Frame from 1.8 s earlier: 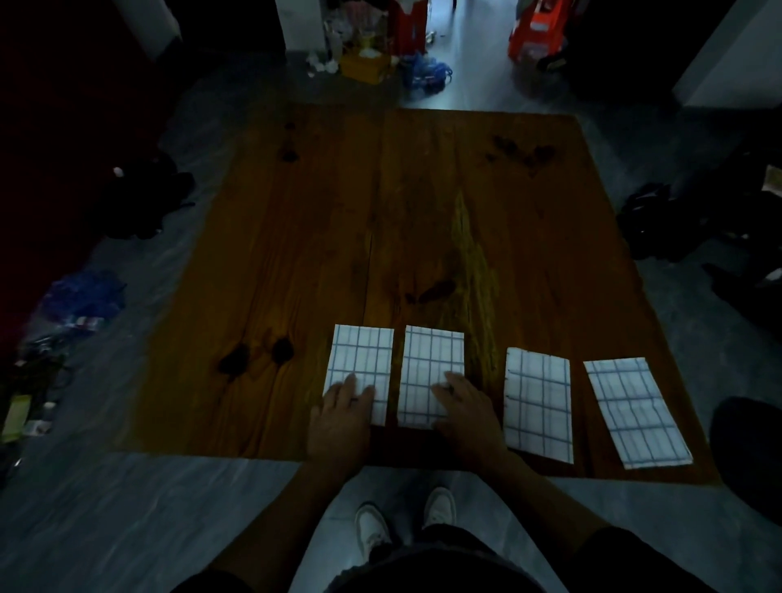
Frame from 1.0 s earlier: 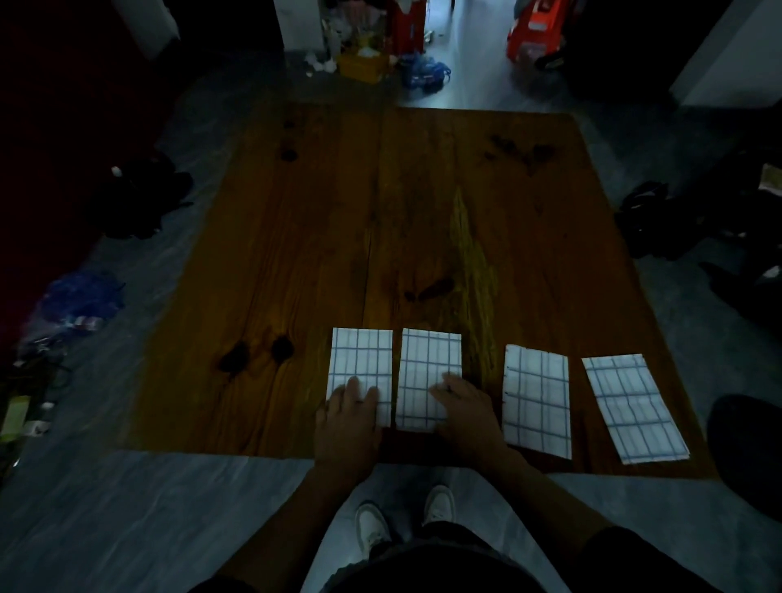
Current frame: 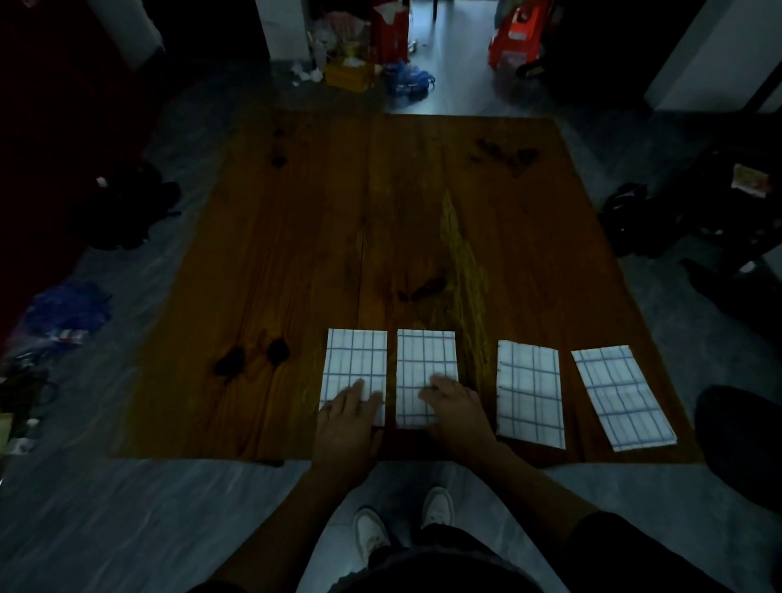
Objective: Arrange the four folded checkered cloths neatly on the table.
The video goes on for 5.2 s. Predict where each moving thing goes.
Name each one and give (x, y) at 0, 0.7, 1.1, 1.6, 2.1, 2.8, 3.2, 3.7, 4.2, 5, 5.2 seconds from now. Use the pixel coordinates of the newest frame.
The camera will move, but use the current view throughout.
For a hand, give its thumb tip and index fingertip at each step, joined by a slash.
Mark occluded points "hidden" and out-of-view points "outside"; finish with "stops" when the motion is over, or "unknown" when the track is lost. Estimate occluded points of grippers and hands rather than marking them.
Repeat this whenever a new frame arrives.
folded white checkered cloth: (529, 393) (533, 392) (533, 391) (523, 392) (516, 387) (509, 388) (503, 384) (502, 378) stops
left hand: (382, 433)/(376, 397) (464, 405)/(456, 368) (533, 432)/(521, 395) (532, 449)/(528, 406) (515, 443)/(513, 399) (523, 449)/(529, 421) (517, 465)/(522, 429) (519, 449)/(517, 409) (517, 443)/(508, 406) (542, 410)/(534, 404) (586, 413)/(575, 396)
right hand: (423, 422)/(420, 388) (523, 398)/(527, 363) (563, 442)/(557, 408) (556, 435)/(548, 399) (551, 421)/(541, 382) (547, 431)/(535, 384) (545, 423)/(531, 386) (537, 418)/(527, 381) (536, 415)/(526, 381) (618, 417)/(615, 389) (650, 430)/(652, 398)

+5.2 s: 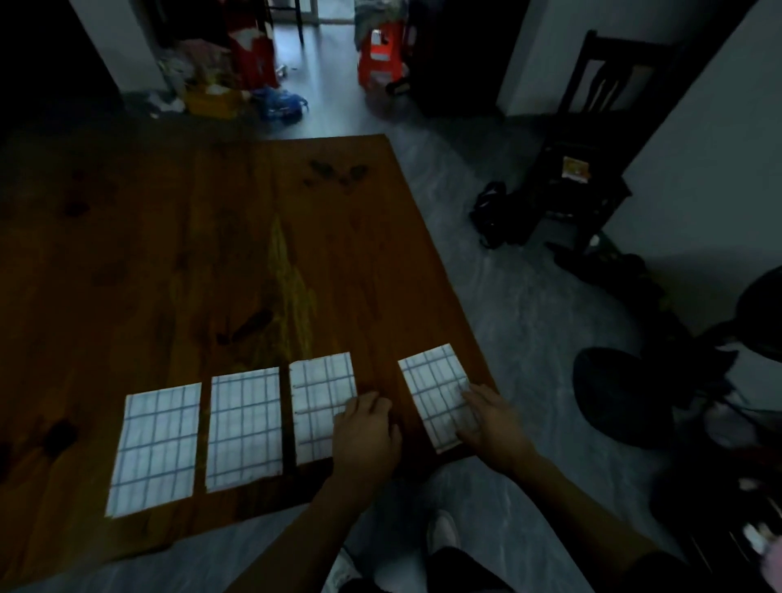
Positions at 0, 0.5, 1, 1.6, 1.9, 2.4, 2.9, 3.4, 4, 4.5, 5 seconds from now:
folded white checkered cloth: (441, 396) (452, 394) (451, 394) (439, 392) (414, 389) (401, 384) stops
left hand: (396, 426)/(390, 409) (458, 431)/(442, 390) (475, 459)/(462, 410) (455, 460)/(450, 413) (430, 456)/(424, 407) (417, 444)/(409, 400) (368, 438)/(353, 391) (367, 419)/(352, 383) (363, 434)/(351, 395) (318, 453)/(300, 423) (260, 460)/(251, 410)
right hand: (456, 427)/(464, 392) (481, 426)/(477, 383) (482, 430)/(469, 400) (470, 425)/(456, 400) (447, 425)/(435, 394) (430, 425)/(421, 387) (411, 409)/(399, 375) (410, 415)/(400, 377) (408, 413)/(395, 378) (380, 419)/(372, 380) (325, 435)/(320, 397)

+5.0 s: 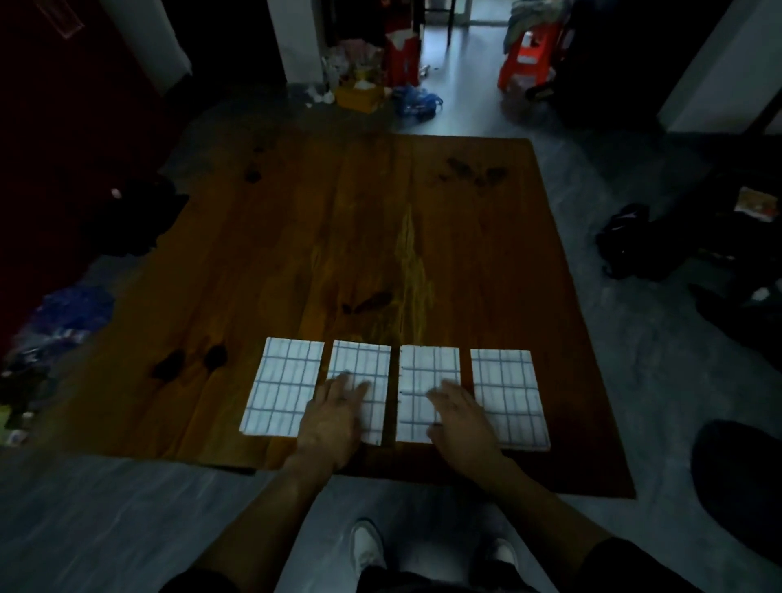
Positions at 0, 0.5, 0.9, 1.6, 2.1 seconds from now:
left hand: (365, 426)/(364, 378) (361, 422)/(353, 391) (330, 402)/(322, 373) (293, 415)/(281, 381) (297, 413)/(283, 379)
right hand: (428, 423)/(429, 385) (426, 431)/(426, 393) (426, 428)/(428, 394) (407, 424)/(410, 385) (413, 427)/(417, 385)

